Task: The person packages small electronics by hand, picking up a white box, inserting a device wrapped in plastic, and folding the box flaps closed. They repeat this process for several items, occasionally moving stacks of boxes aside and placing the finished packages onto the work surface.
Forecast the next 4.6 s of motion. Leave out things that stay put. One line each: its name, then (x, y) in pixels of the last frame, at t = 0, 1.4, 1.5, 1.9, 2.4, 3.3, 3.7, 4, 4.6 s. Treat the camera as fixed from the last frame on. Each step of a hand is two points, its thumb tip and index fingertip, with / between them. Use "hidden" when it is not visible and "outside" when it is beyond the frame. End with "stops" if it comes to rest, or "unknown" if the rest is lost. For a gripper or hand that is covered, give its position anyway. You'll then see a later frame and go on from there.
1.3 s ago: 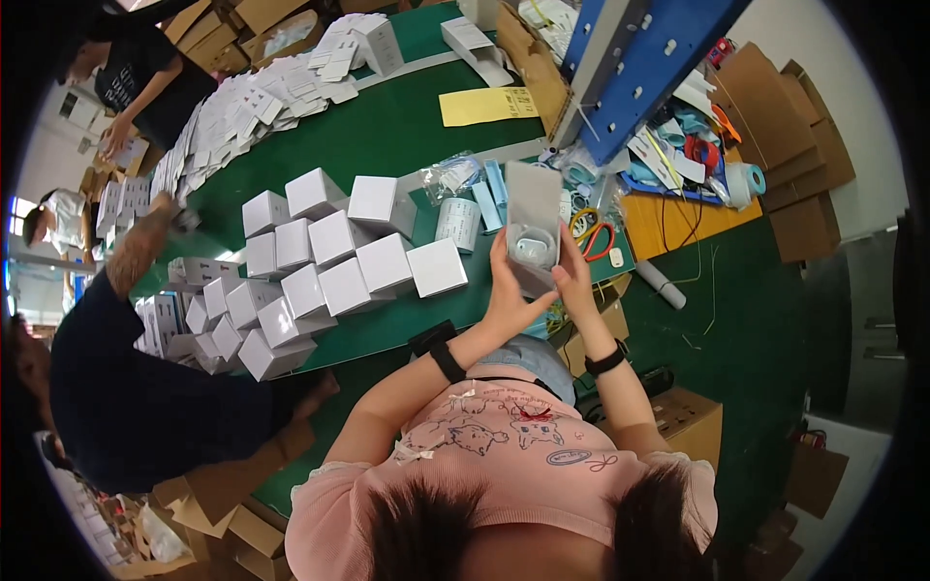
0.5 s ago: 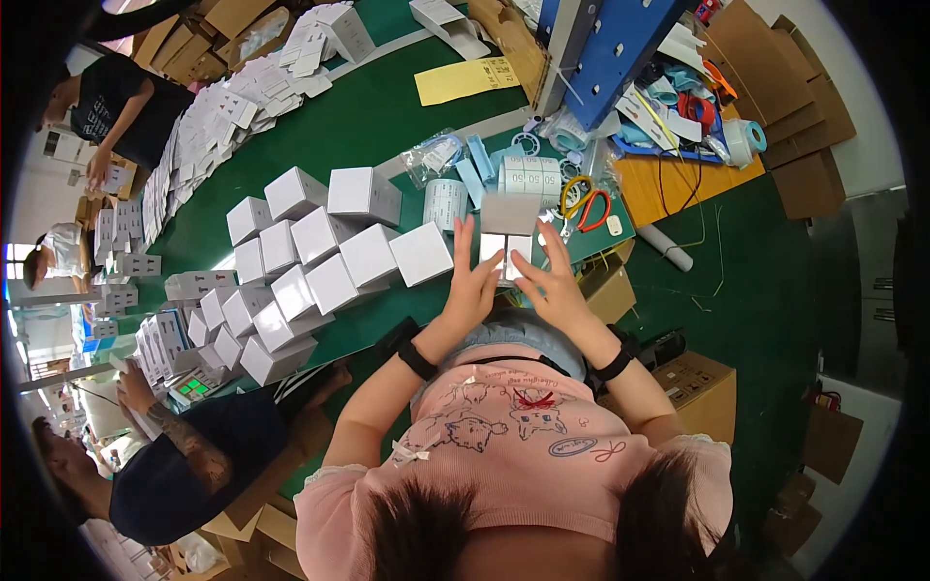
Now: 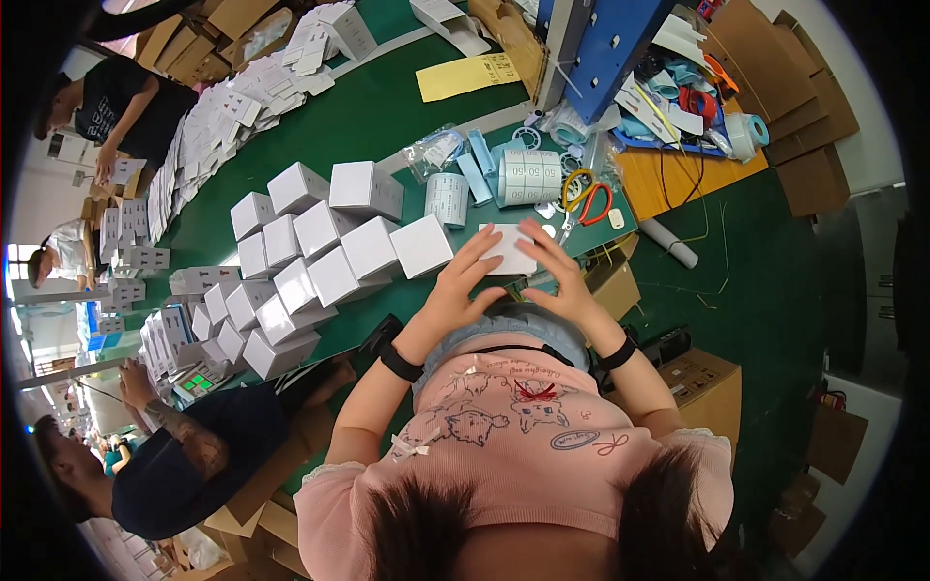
white product box: (507, 250) (511, 252) (515, 250) (495, 119) (404, 9) (383, 11) stops
white product box: (253, 214) (253, 214) (253, 214) (253, 214) (253, 214) (253, 214) (270, 213) (225, 235) (213, 273)
white product box: (365, 190) (365, 190) (365, 190) (365, 190) (365, 190) (365, 190) (358, 189) (267, 119) (208, 271)
left hand: (498, 283)/(500, 254) (501, 274)/(505, 254) (501, 275)/(505, 255) (415, 297)/(408, 278) (426, 293)/(434, 275) (240, 288)/(224, 278) (278, 210)/(255, 201) (220, 228)/(205, 227) (216, 280)/(203, 266)
right hand: (522, 283)/(523, 244) (522, 271)/(518, 236) (521, 273)/(516, 235) (502, 114)/(488, 43) (395, 6)/outside (417, 169)/(411, 128) (370, 185)/(378, 164) (307, 113)/(306, 94) (227, 265)/(224, 239)

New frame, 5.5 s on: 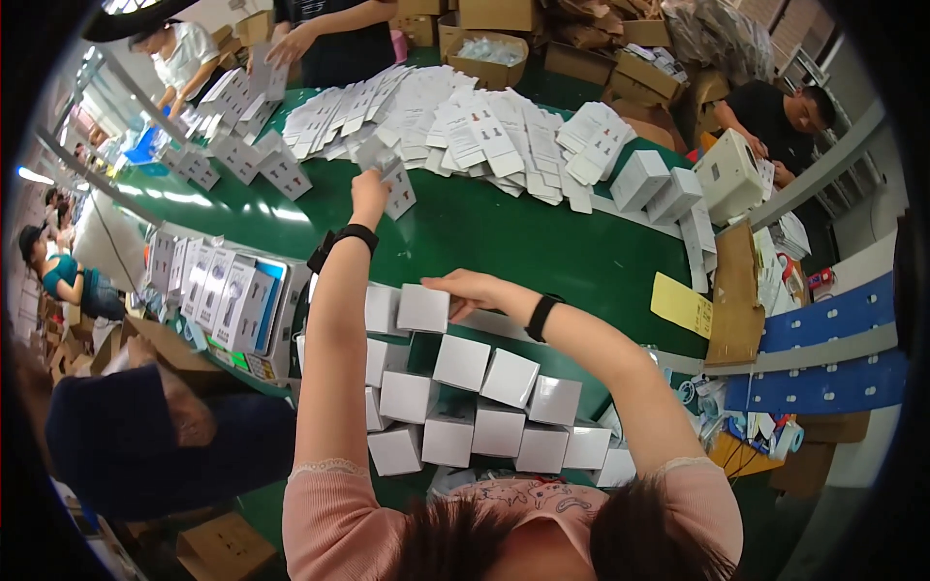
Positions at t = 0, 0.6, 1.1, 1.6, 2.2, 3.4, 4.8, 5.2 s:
white product box: (424, 308) (490, 365) stops
white product box: (389, 182) (747, 522) (703, 489) (709, 478) (658, 465) (657, 488) (671, 467) (657, 323)
white product box: (615, 468) (615, 468) (615, 468) (665, 408) (601, 361) stops
left hand: (389, 182)/(380, 173) (610, 401)/(614, 392) (632, 488)/(663, 462) (637, 413)/(673, 364) (631, 434)/(633, 403) (619, 487)/(639, 471) (616, 506)/(636, 500) (533, 513)/(556, 497)
right hand: (428, 281)/(430, 296) (673, 454)/(702, 336) (679, 508)/(731, 457) (685, 487)/(728, 446) (622, 472)/(656, 440) (630, 490)/(641, 474) (652, 470)/(683, 429) (651, 319)/(688, 283)

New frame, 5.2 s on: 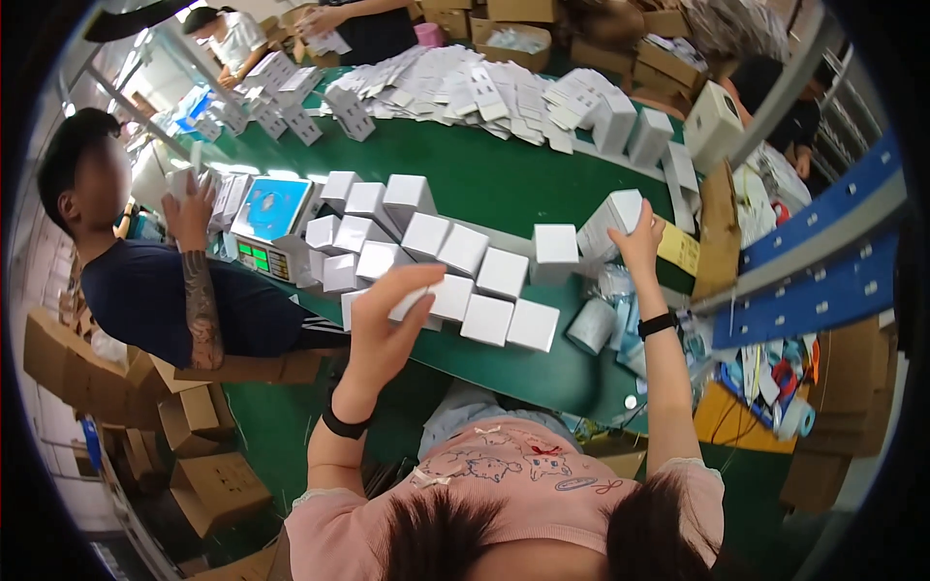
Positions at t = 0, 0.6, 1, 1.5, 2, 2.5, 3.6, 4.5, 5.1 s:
white product box: (610, 225) (592, 238) stops
white product box: (349, 112) (356, 124) (373, 114) (579, 253) (605, 376) (606, 363) (608, 366) (517, 172) (481, 224)
white product box: hidden hidden (333, 121) (333, 121) (333, 121) (333, 121) (333, 121) (333, 121) (378, 126)
left hand: (424, 301)/(440, 278) (351, 105)/(338, 87) (366, 102)/(361, 104) (520, 250)/(528, 232) (585, 384)/(596, 371) (598, 371)/(604, 335) (588, 388)/(616, 370) (413, 276)/(416, 247) (386, 118)/(365, 105)
right hand: (613, 232)/(648, 199) (625, 276)/(647, 229) (666, 271)/(676, 242) (596, 359)/(651, 265) (594, 411)/(628, 361) (608, 390)/(618, 372) (612, 393)/(613, 378) (533, 201)/(539, 145) (484, 241)/(490, 207)

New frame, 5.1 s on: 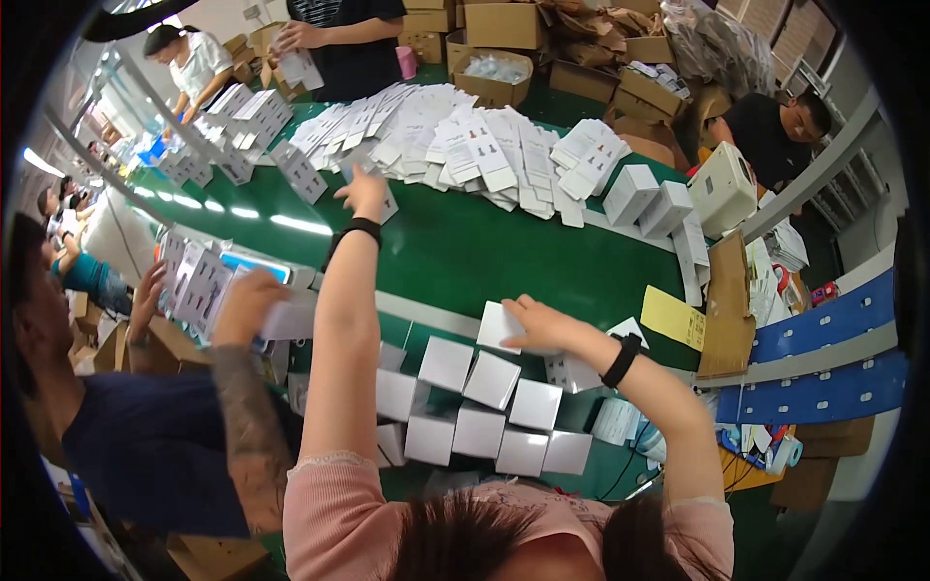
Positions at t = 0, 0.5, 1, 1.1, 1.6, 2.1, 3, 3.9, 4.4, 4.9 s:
white product box: (372, 190) (438, 199) (660, 475) (649, 474) (612, 465) stops
left hand: (383, 182)/(357, 162) (427, 178)/(413, 177) (659, 470)/(676, 438) (645, 474)/(655, 438) (609, 469)/(612, 434) (615, 486)/(621, 440) (609, 476)/(620, 446) (600, 495)/(630, 480) stops
right hand: (507, 347)/(510, 302) (579, 326)/(596, 252) (646, 517)/(698, 431) (626, 505)/(677, 445) (610, 495)/(636, 470) (624, 495)/(641, 473) (612, 488)/(623, 472) (611, 503)/(624, 485) (613, 498)/(622, 486) (618, 496)/(623, 491)

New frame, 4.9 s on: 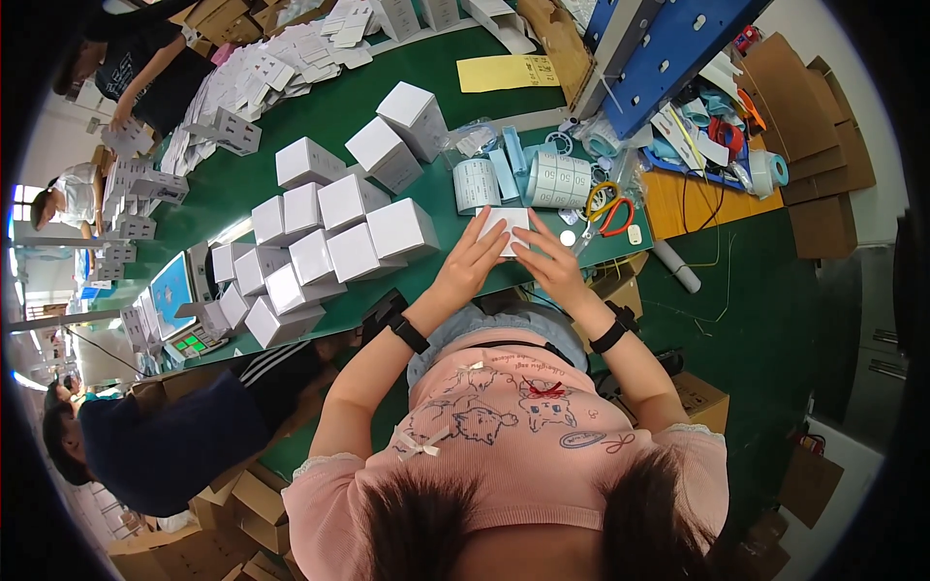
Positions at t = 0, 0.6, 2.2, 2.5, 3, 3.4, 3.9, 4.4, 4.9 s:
white product box: (504, 232) (507, 239) (408, 180) stops
white product box: (230, 131) (230, 131) (342, 73) (506, 244) (517, 238) (514, 235) (512, 233) (511, 231) (507, 238)
left hand: (503, 262)/(509, 235) (493, 267)/(506, 246) (271, 102)/(284, 95) (457, 242)/(483, 217) (484, 242)/(477, 210) (495, 236)/(493, 210) (278, 188)/(284, 158) (45, 372)/(31, 312) (498, 239)/(475, 206)
right hand: (522, 259)/(514, 247) (520, 264)/(518, 217) (495, 140)/(512, 78) (524, 290)/(513, 207) (529, 273)/(547, 226) (536, 263)/(539, 234) (543, 248)/(540, 229) (540, 246)/(540, 227) (531, 259)/(525, 241)

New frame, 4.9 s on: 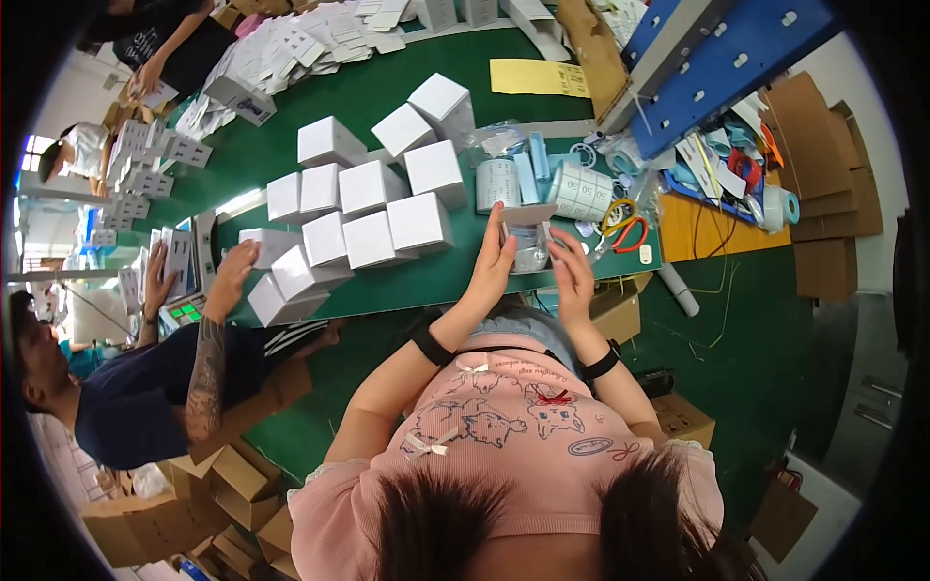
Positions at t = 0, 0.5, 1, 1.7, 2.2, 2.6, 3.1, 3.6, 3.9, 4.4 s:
white product box: (526, 241) (540, 245) (532, 242) (537, 241) (235, 355) (242, 249) stops
white product box: (243, 99) (243, 99) (243, 99) (243, 99) (243, 99) (284, 79) (231, 82) (513, 252) (530, 219) (510, 237)
left hand: (518, 241)/(500, 205) (529, 268)/(523, 234) (527, 276)/(535, 240) (530, 275)/(541, 246) (243, 365)/(209, 357) (253, 256)/(228, 251) (221, 269)/(197, 266) (504, 317)/(460, 187) (521, 258)/(475, 197) (515, 258)/(506, 227)
right hand: (548, 265)/(544, 246) (542, 261)/(554, 226) (545, 270)/(540, 246) (556, 276)/(547, 248) (394, 67)/(374, 25) (301, 56)/(286, 46) (253, 26)/(250, 28) (493, 171)/(488, 183) (581, 223)/(569, 209) (524, 260)/(521, 239)

